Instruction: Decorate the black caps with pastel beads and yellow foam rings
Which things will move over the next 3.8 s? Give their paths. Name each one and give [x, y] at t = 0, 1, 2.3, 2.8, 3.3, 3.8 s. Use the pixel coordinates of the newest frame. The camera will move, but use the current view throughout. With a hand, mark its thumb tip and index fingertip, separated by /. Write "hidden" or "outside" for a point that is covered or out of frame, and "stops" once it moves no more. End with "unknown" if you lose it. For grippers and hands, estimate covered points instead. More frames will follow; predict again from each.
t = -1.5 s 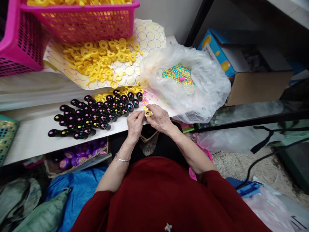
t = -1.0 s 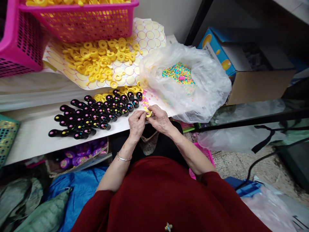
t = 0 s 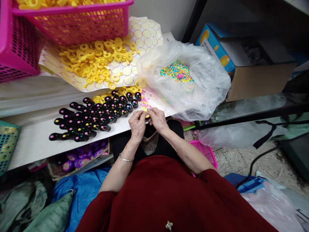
yellow foam ring: [147, 115] [145, 116] [153, 133] [155, 140] stops
black cap with bead: [147, 118] [145, 118] [153, 135] hidden hidden hidden
left hand: [145, 112]/[147, 112] [143, 111]/[145, 112] [158, 142]/[157, 129] [160, 147]/[160, 141] [156, 145]/[157, 140] [156, 145]/[157, 142]
right hand: [147, 108]/[147, 114] [145, 108]/[146, 115] [157, 122]/[153, 127] [155, 145]/[152, 136] [152, 148]/[146, 137] [151, 144]/[147, 134]

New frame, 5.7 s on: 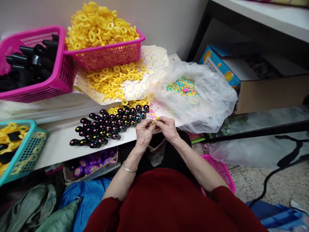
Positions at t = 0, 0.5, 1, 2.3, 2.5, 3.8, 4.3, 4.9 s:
yellow foam ring: [155, 121] [153, 128] [150, 129] [143, 134] stops
left hand: [156, 123]/[155, 122] [154, 124]/[153, 125] [145, 128]/[146, 131] [143, 136]/[141, 135] [142, 136]/[141, 135] [140, 130]/[142, 131] [140, 129]/[141, 131] [140, 127]/[142, 131]
right hand: [153, 120]/[154, 123] [152, 127]/[153, 127] [150, 131]/[149, 130] [139, 137]/[138, 132] [140, 136]/[139, 132] [142, 129]/[146, 133] [140, 126]/[146, 131] [141, 127]/[146, 131]

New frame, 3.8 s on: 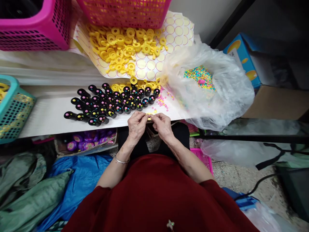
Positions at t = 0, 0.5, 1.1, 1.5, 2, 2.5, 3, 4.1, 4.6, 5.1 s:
yellow foam ring: [149, 118] [149, 117] [151, 118] [149, 118] [159, 130] [160, 122] [154, 109] [159, 106] [158, 127] [152, 117]
black cap with bead: [149, 121] [149, 120] [150, 120] [149, 119] [159, 132] [153, 122] [148, 116] stops
left hand: [148, 114]/[150, 116] [148, 113]/[149, 116] [148, 111]/[149, 116] [156, 122]/[152, 116] [162, 134]/[162, 126] [160, 128]/[157, 120] [154, 120]/[150, 114] [149, 118]/[144, 113] [156, 129]/[156, 130] [146, 116]/[146, 118]
right hand: [150, 114]/[153, 119] [149, 110]/[153, 117] [150, 111]/[153, 117] [154, 111]/[151, 115] [163, 119]/[157, 127] [159, 120]/[157, 120] [159, 110]/[158, 109] [164, 104]/[161, 106] [153, 137]/[152, 132] [147, 121]/[147, 115]

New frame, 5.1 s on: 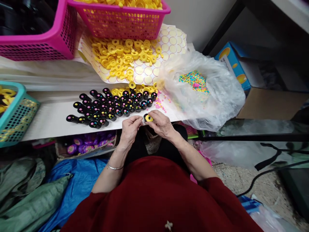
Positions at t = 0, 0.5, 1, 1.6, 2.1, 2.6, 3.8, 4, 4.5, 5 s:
yellow foam ring: [149, 119] [147, 116] [148, 117] [148, 118] [147, 116] [157, 125] [159, 133] hidden hidden hidden
black cap with bead: [146, 117] [146, 118] [147, 119] [148, 120] [147, 118] [157, 126] hidden hidden hidden hidden
left hand: [144, 118]/[144, 120] [146, 115]/[147, 115] [146, 114]/[148, 114] [148, 114]/[148, 113] [151, 118]/[149, 111] [158, 129]/[159, 122] [151, 128]/[156, 122] [143, 112]/[145, 110] [130, 84]/[126, 87] [129, 82]/[128, 86]
right hand: [145, 123]/[145, 117] [145, 119]/[146, 115] [145, 118]/[143, 114] [148, 111]/[145, 116] [146, 110]/[145, 113] [167, 121]/[157, 121] [156, 134]/[153, 129] [156, 132]/[155, 130] [158, 131]/[155, 128] [153, 133]/[155, 131]

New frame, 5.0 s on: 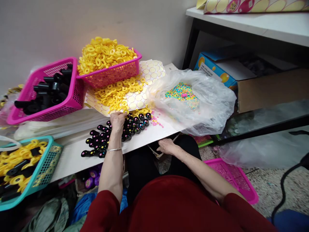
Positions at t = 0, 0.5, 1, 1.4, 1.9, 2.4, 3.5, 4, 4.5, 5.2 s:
yellow foam ring: [126, 113] [157, 126] [163, 129] [169, 128] [169, 128] [160, 130] [156, 133] [156, 133] [156, 136] [162, 157]
black cap with bead: [146, 122] [146, 122] [149, 126] [152, 128] [155, 132] [156, 132] [156, 135] [156, 135] [157, 137] [162, 158]
left hand: [126, 112]/[126, 115] [158, 130]/[156, 134] [152, 127]/[151, 127] [148, 124]/[149, 124] [155, 134]/[156, 133] [160, 136]/[154, 127] [155, 130]/[155, 131] [155, 128]/[152, 128] [162, 140]/[157, 134] [165, 164]/[166, 152]
right hand: [159, 150]/[161, 148] [156, 129]/[155, 128] [163, 129]/[159, 129] [174, 129]/[167, 128] [174, 128]/[167, 127] [161, 132]/[159, 128] [155, 129]/[154, 131] [154, 126]/[155, 131] [157, 133]/[160, 134] [160, 150]/[159, 150]

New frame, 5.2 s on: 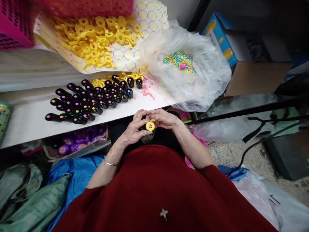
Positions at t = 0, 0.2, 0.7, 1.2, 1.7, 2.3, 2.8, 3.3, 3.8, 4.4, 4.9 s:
yellow foam ring: [150, 126] [149, 125] [136, 134] [148, 127] [149, 122] [149, 122] hidden hidden hidden hidden hidden
yellow foam ring: hidden hidden hidden hidden hidden hidden hidden hidden [145, 108] [148, 103] [148, 102]
black cap with bead: [129, 93] [129, 93] [129, 93] [129, 93] [129, 93] [129, 93] [129, 93] [129, 93] [129, 93] [132, 93] [142, 104]
left hand: [152, 132]/[154, 121] [152, 131]/[154, 122] [141, 138]/[142, 130] [147, 136]/[146, 122] [125, 88]/[124, 90] [128, 88]/[128, 87] [114, 67]/[112, 68] [104, 60]/[107, 64] [140, 108]/[140, 109] [135, 98]/[133, 93] [145, 106]/[144, 103]
right hand: [150, 117]/[147, 119] [149, 125]/[148, 122] [131, 137]/[128, 136] [146, 124]/[143, 122] [149, 123]/[148, 119] [148, 123]/[149, 121] [146, 124]/[148, 122] [146, 116]/[145, 115] [143, 111]/[142, 106] [146, 107]/[147, 102] [145, 105]/[144, 100]

